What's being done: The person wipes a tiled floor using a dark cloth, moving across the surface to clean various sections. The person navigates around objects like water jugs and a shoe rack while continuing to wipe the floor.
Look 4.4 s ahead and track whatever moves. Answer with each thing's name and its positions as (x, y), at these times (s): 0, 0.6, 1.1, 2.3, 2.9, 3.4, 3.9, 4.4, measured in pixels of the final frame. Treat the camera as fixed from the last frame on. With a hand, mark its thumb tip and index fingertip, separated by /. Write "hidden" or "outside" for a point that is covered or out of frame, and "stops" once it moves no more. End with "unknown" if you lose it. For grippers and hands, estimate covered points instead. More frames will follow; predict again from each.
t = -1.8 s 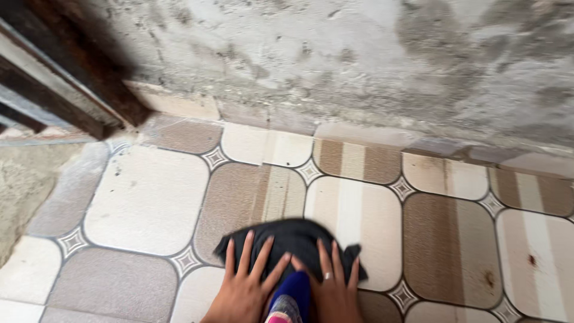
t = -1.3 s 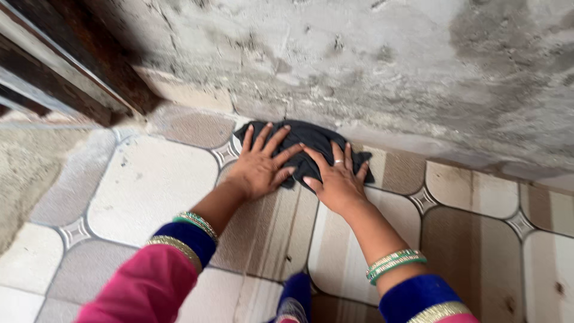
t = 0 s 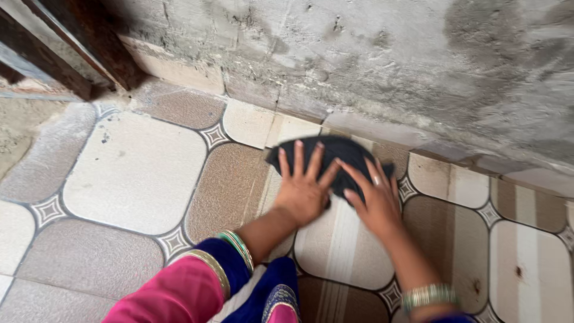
dark cleaning cloth: (328, 162) (351, 264) (363, 208) (402, 307) (545, 311) outside outside outside
left hand: (329, 197)/(336, 161) (335, 305)/(355, 272) (350, 249)/(365, 212) outside/(413, 314) outside/(557, 320) outside outside outside
right hand: (342, 194)/(343, 165) (353, 316)/(355, 275) (367, 250)/(372, 220) outside outside outside outside outside

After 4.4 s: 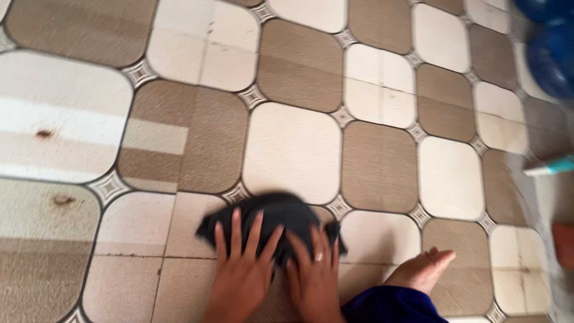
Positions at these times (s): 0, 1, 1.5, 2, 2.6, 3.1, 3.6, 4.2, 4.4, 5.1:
dark cleaning cloth: (273, 223) (306, 233) (340, 253) (388, 204) (357, 278) (426, 188) (385, 291) (455, 271) (455, 280) (390, 314)
left hand: (272, 260)/(279, 222) (294, 267)/(300, 226) (328, 289)/(339, 252) (379, 235)/(391, 203) (347, 311)/(361, 278) (414, 215)/(429, 189) (368, 317)/(389, 290) (433, 293)/(457, 271) (438, 301)/(462, 281) outside/(395, 316)
right hand: (288, 259)/(291, 229) (311, 272)/(319, 241) (340, 292)/(352, 263) (382, 234)/(395, 209) (351, 317)/(370, 296) (420, 220)/(435, 198) outside/(396, 310) (444, 304)/(465, 286) (442, 309)/(464, 293) outside

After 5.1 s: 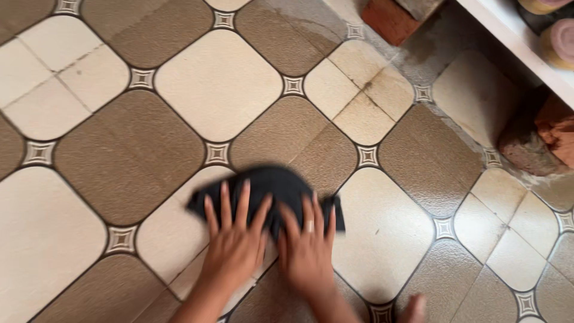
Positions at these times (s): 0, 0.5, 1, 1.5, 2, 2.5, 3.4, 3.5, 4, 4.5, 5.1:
dark cleaning cloth: (267, 195) (341, 136) (335, 217) (334, 219) (347, 144) (321, 197) (442, 224) (451, 265) (355, 173) (258, 218) (212, 123)
left hand: (268, 233)/(270, 193) (343, 168)/(349, 133) (328, 263)/(340, 220) (315, 279)/(331, 218) (339, 191)/(342, 139) (318, 243)/(318, 192) (438, 287)/(445, 235) outside/(457, 271) (340, 215)/(344, 175) (258, 269)/(246, 228) (221, 164)/(202, 125)
right hand: (282, 233)/(287, 204) (353, 172)/(361, 141) (344, 269)/(350, 224) (350, 279)/(335, 218) (353, 193)/(348, 141) (317, 239)/(329, 198) (438, 269)/(454, 234) (441, 302)/(463, 271) (348, 212)/(358, 175) (277, 259)/(265, 223) (224, 163)/(218, 123)

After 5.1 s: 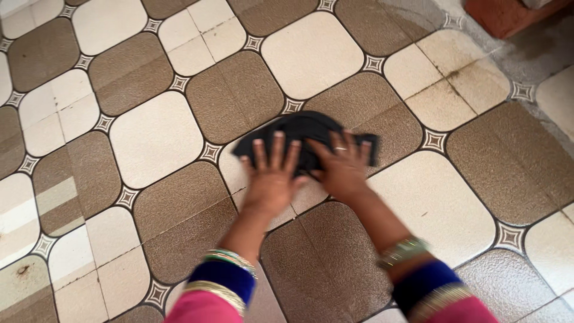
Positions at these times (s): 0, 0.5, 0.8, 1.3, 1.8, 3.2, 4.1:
dark cleaning cloth: (304, 141) (304, 217) (283, 155) (159, 238) (299, 190) (176, 178) (268, 194)
left hand: (308, 179)/(296, 143) (312, 255)/(300, 227) (276, 190)/(268, 155) (173, 265)/(143, 246) (299, 223)/(278, 195) (173, 212)/(167, 183) (283, 240)/(256, 213)
right hand: (312, 177)/(310, 141) (335, 249)/(312, 218) (297, 195)/(286, 156) (187, 262)/(160, 236) (320, 220)/(305, 186) (209, 205)/(186, 182) (284, 205)/(276, 191)

